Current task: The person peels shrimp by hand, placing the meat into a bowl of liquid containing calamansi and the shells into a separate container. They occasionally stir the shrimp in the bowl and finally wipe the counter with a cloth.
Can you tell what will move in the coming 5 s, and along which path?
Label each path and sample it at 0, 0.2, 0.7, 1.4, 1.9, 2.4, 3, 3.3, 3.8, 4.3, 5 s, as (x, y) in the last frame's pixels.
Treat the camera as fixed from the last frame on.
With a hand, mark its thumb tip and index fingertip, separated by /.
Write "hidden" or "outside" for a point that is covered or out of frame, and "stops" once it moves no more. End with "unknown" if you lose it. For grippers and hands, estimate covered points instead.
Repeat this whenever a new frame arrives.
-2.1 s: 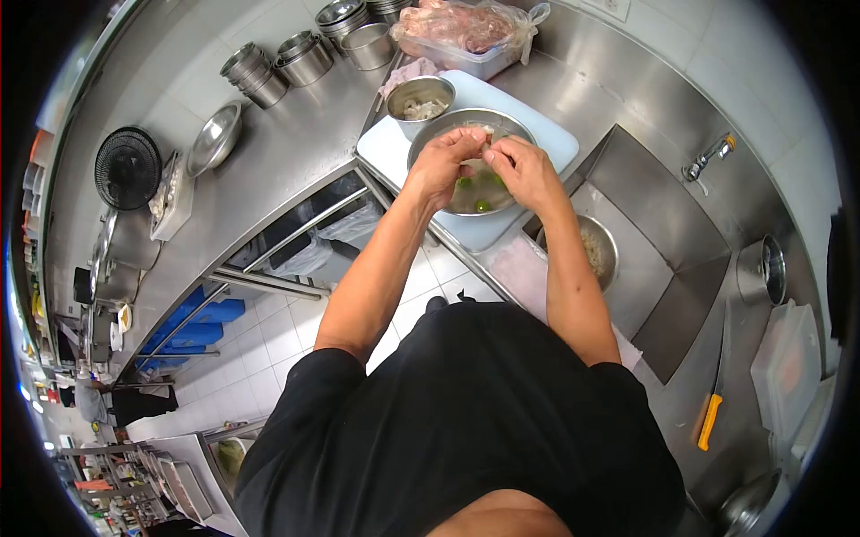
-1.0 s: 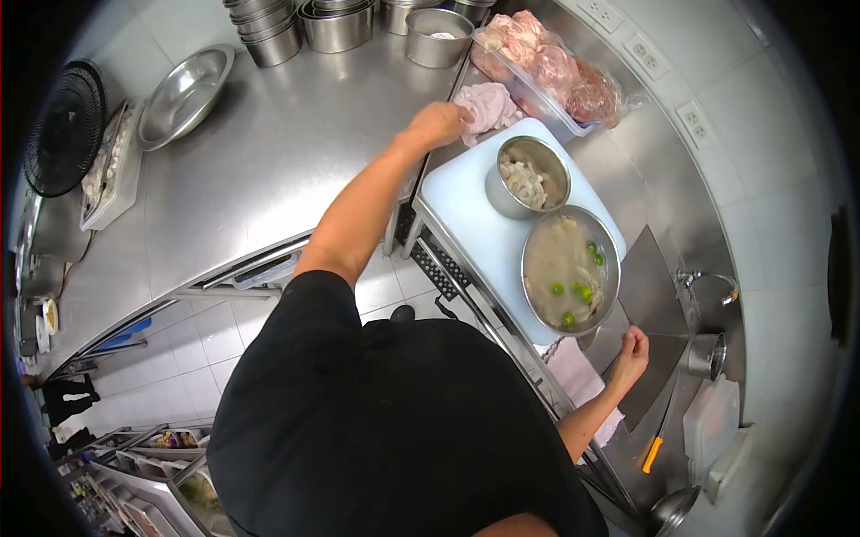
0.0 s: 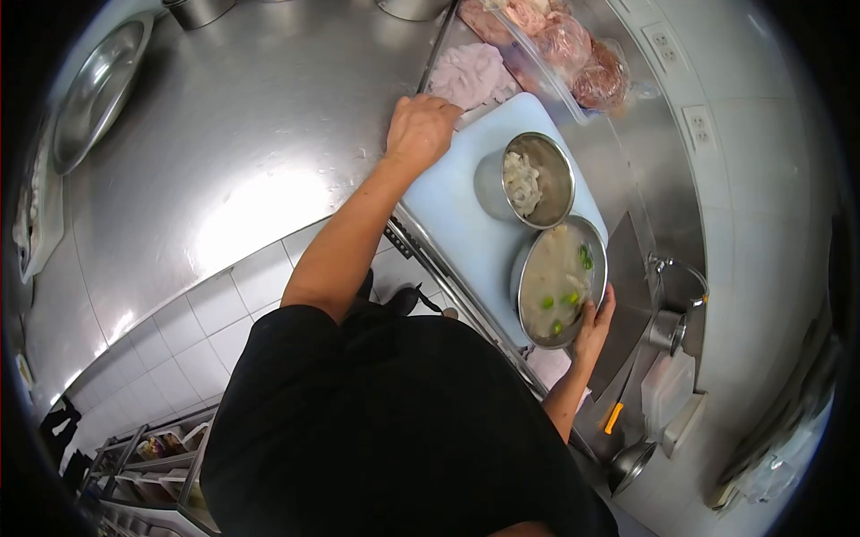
crumpled pink cloth: (472, 75) (472, 75) (472, 75) (472, 75) (516, 58) (502, 80) stops
raw shrimp: hidden hidden hidden hidden hidden hidden (597, 296) (546, 278) (585, 315) stops
left hand: (447, 119)/(457, 112) (470, 119)/(462, 107) (435, 92)/(438, 90) (468, 108)/(468, 93) (535, 24)/(539, 11) (596, 299)/(612, 270) (604, 291)/(599, 287) (545, 285)/(542, 273) (579, 309)/(573, 301) (596, 319)/(595, 303) (607, 317)/(595, 308)
right hand: (592, 301)/(607, 284) (592, 299)/(607, 282) (599, 301)/(616, 283) (570, 310)/(574, 289) (573, 306)/(576, 291) (591, 305)/(593, 292) (604, 318)/(601, 307) (621, 316)/(619, 305) (601, 328)/(601, 311) (602, 309)/(594, 296) (599, 312)/(592, 305)

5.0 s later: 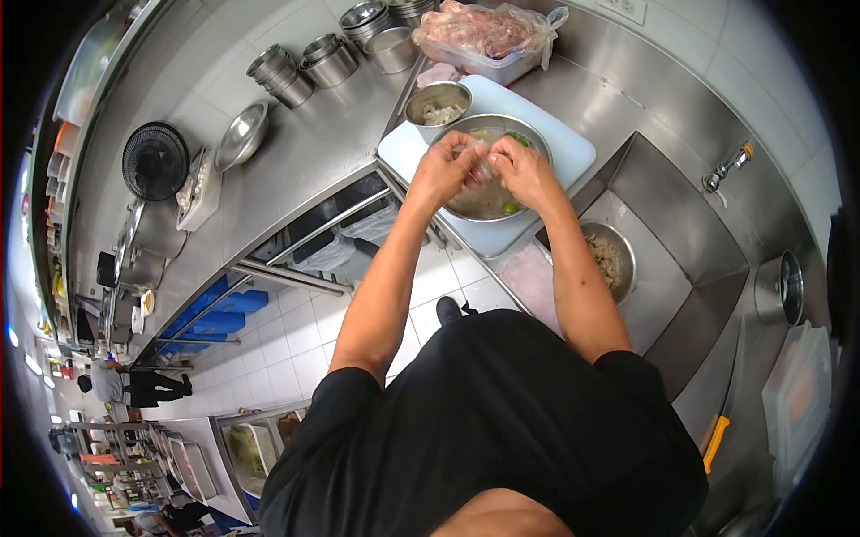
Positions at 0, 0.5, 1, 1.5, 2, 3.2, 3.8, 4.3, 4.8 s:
raw shrimp: (481, 160) (465, 138) hidden hidden hidden hidden hidden hidden hidden
raw shrimp: hidden hidden hidden hidden (481, 153) (493, 164) (497, 168) (500, 169) (498, 155)
left hand: (486, 149)/(480, 152) (469, 139)/(463, 138) (456, 109)/(449, 95) (459, 160)/(463, 142) (482, 154)/(480, 148) (488, 164)/(490, 162) (492, 168)/(491, 163) (493, 166)/(492, 162) (490, 161)/(489, 141)
right hand: (491, 156)/(496, 161) (538, 157)/(540, 158) (517, 188)/(503, 187) (486, 185)/(484, 189) (492, 156)/(494, 154) (503, 163)/(499, 151) (510, 164)/(504, 157) (514, 162)/(504, 153) (500, 157)/(503, 150)

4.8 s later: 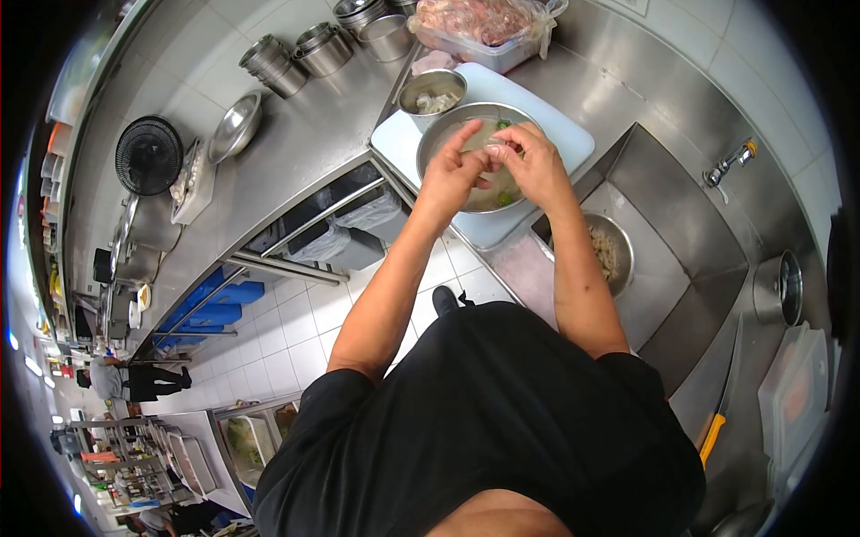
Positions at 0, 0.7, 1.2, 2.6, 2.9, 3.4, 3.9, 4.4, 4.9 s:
raw shrimp: hidden hidden hidden (462, 150) (472, 152) (490, 152) (492, 137) (483, 132) (457, 103)
left hand: (484, 152)/(483, 131) (483, 132)/(490, 137) (506, 177)/(501, 167) (465, 152)/(466, 146) (478, 157)/(473, 151) (486, 149)/(484, 149) (479, 138)/(480, 121) (477, 131)/(478, 139) (457, 104)/(464, 106)
right hand: (495, 147)/(499, 140) (501, 157)/(504, 157) (591, 221)/(593, 221) (587, 170)/(585, 166) (596, 213)/(597, 199) (500, 148)/(494, 137) (499, 139)/(494, 129) (486, 145)/(496, 149) (520, 153)/(522, 150)

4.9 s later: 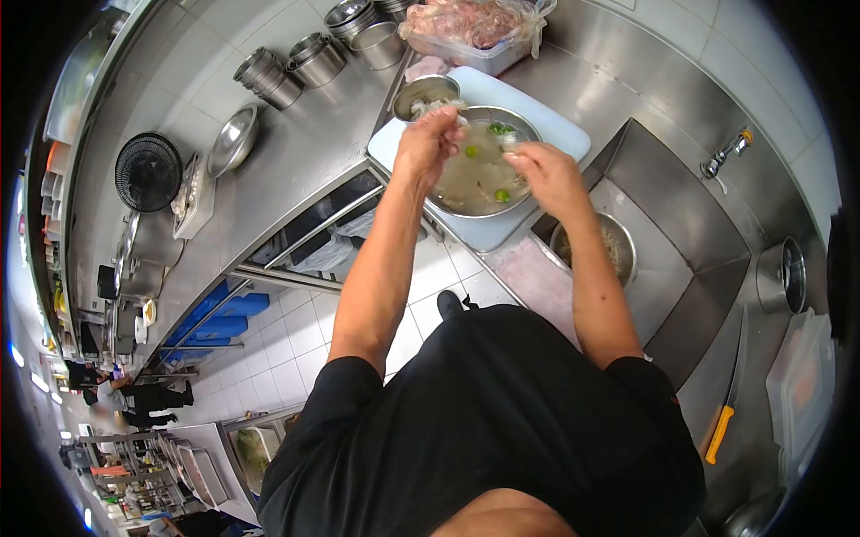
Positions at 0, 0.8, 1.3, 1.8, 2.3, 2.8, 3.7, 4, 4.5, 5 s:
raw shrimp: hidden (476, 152) (459, 124) (461, 98) hidden hidden hidden hidden hidden hidden
raw shrimp: hidden hidden hidden hidden (497, 137) (478, 141) (486, 156) (490, 146) (489, 152) (452, 105)
left hand: (450, 110)/(458, 112) (472, 158)/(470, 146) (461, 126)/(457, 120) (449, 99)/(453, 89) (497, 148)/(491, 123) (478, 136)/(479, 138) (483, 160)/(481, 155) (478, 150)/(481, 141) (491, 153)/(489, 147) (461, 113)/(464, 111)
right hand: (515, 156)/(517, 152) (509, 171)/(510, 162) (483, 151)/(483, 136) (469, 155)/(470, 145) (496, 140)/(498, 134) (528, 160)/(527, 149) (497, 155)/(490, 148) (503, 148)/(492, 141) (496, 151)/(499, 152) (518, 163)/(518, 163)

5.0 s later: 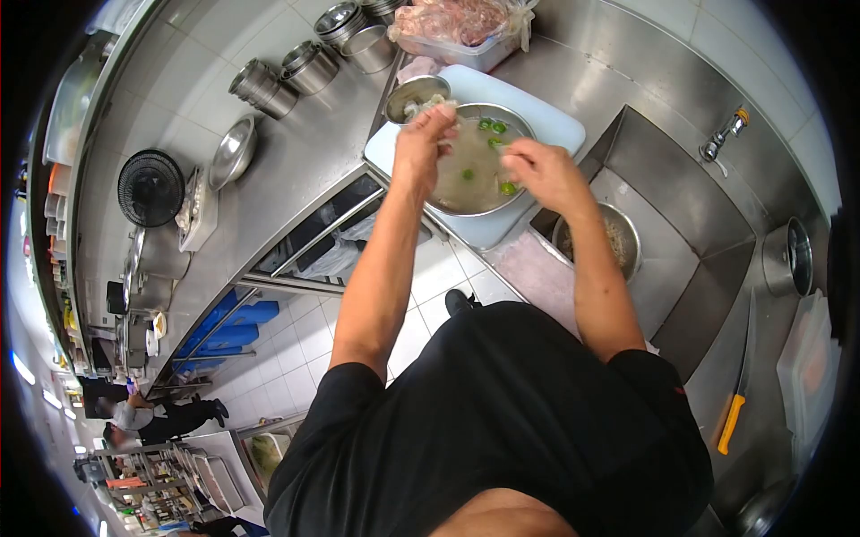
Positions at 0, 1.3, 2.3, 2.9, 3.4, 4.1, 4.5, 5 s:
raw shrimp: hidden (467, 135) (473, 145) (484, 159) (479, 155) (477, 154) (462, 142) (463, 129)
left hand: (450, 112)/(453, 109) (470, 145)/(473, 143) (474, 136)/(474, 141) (477, 156)/(477, 157) (466, 153)/(474, 150) (479, 162)/(478, 143) (461, 142)/(465, 140) (465, 131)/(477, 130)
right hand: (509, 159)/(509, 159) (483, 144)/(475, 114) (533, 155)/(533, 150) (494, 160)/(490, 148) (494, 151)/(485, 147) (491, 152)/(497, 149) (486, 153)/(478, 144) (492, 160)/(496, 158)

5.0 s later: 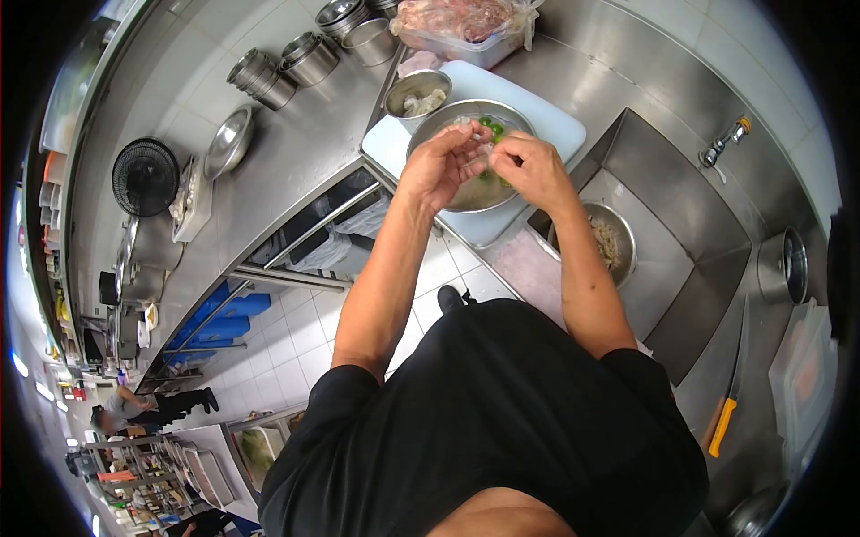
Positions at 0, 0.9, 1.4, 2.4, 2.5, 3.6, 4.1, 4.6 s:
raw shrimp: hidden hidden (461, 167) (472, 160) (478, 162) (473, 162) (489, 155) (469, 144)
left hand: (467, 126)/(479, 126) (476, 178)/(466, 174) (453, 172)/(452, 171) (467, 167)/(468, 162) (468, 164)/(471, 160) (475, 171)/(475, 172) (483, 170)/(479, 164) (462, 149)/(458, 129)
right hand: (493, 157)/(496, 155) (544, 161)/(542, 138) (469, 168)/(468, 158) (483, 159)/(483, 153) (499, 158)/(499, 152) (480, 166)/(477, 160) (498, 156)/(487, 153) (480, 146)/(480, 136)

